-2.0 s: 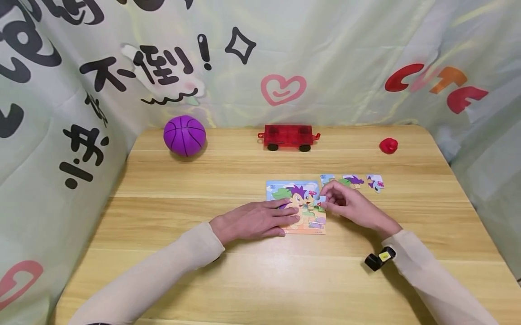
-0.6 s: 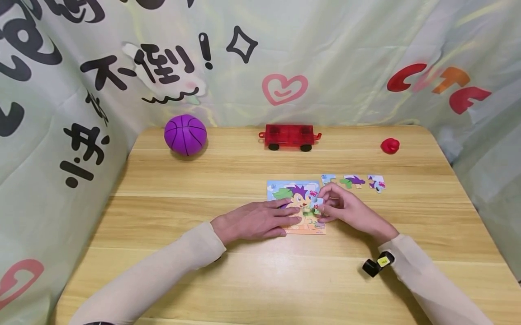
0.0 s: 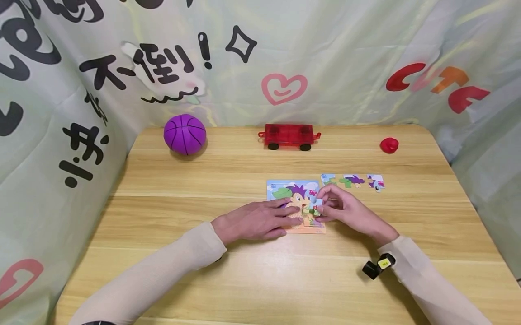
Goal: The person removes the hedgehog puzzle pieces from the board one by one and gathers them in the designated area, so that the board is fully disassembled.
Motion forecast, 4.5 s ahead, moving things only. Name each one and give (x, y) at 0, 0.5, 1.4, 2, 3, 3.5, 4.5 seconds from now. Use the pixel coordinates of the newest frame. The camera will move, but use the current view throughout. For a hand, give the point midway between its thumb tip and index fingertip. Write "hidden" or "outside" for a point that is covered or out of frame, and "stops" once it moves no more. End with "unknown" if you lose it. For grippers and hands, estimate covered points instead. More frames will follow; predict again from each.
puzzle piece with hedgehog snout and red flower: (313, 203) (337, 194) (384, 200) stops
right hand: (324, 204) (351, 193) (399, 198) (394, 201) (392, 203) (375, 195) (318, 215)

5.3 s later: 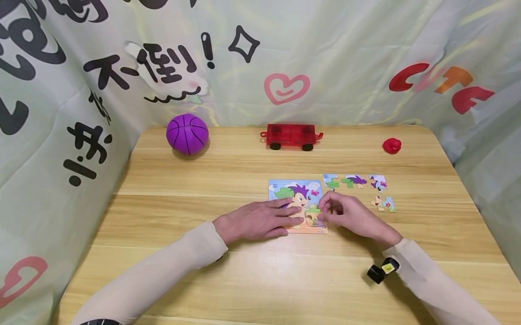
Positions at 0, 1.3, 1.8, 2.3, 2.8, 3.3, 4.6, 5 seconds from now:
corner puzzle piece with grass and purple rock: (315, 218) (386, 224) (399, 231) (394, 228) stops
right hand: (325, 214) (400, 222) (412, 227) (407, 225) (404, 226) (406, 221) (318, 218) (318, 219)

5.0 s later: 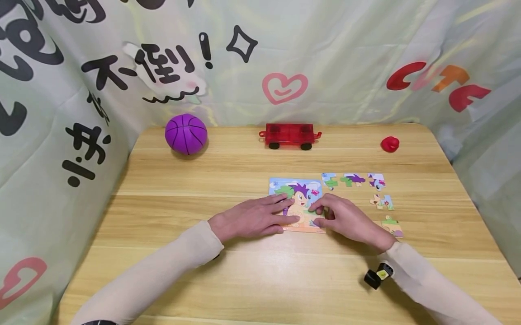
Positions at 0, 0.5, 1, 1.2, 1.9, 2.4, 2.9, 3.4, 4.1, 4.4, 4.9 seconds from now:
puzzle piece with hedgehog face and torso: (298, 203) (298, 203) (298, 203) (298, 203) (297, 203) (297, 203) (297, 201) (296, 200) (343, 196) (361, 202) (358, 201)
right hand: (317, 217) (316, 216) (300, 202) (300, 202) (302, 205) (303, 204) (304, 204) (305, 197) (353, 191) (371, 198) (368, 198)

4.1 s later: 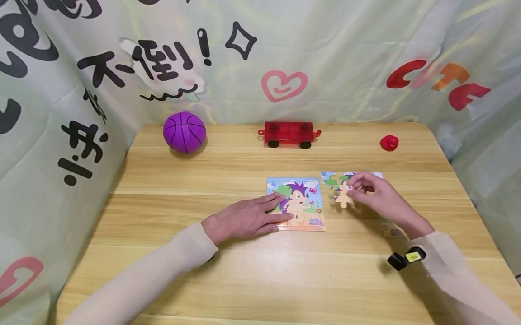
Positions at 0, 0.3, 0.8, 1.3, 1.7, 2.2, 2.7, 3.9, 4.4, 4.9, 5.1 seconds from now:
puzzle piece with hedgehog face and torso: (343, 195) (360, 201) (358, 200) (358, 202) (358, 201) (357, 201) hidden (357, 200) stops
right hand: (352, 190) (370, 197) (368, 197) (367, 197) (369, 197) (368, 197) (352, 198) (310, 214) (309, 213) (295, 202) (293, 204)

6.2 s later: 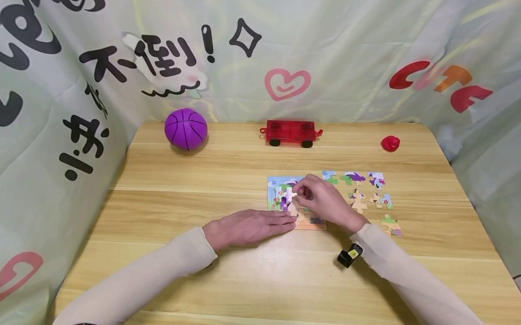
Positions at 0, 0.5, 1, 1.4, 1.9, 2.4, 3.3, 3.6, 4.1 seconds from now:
puzzle piece with purple spines and flower: (284, 194) (326, 189) (340, 199) (336, 200) (336, 200) (336, 201) hidden hidden (339, 198)
right hand: (300, 197) (340, 192) (356, 202) (350, 202) (349, 203) (348, 203) (310, 214) (307, 217) (307, 219)

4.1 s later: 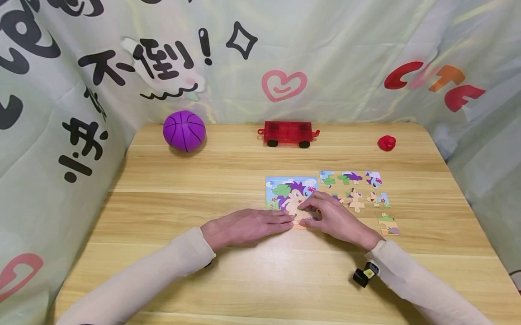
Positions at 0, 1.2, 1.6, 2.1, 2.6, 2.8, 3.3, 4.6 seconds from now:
puzzle piece with hedgehog belly and feet: (296, 218) (296, 218) (296, 218) (295, 216) (295, 216) (295, 216) (311, 209) (360, 224)
right hand: (305, 218) (310, 217) (310, 219) (309, 218) (309, 217) (309, 217) (328, 212) (378, 226)

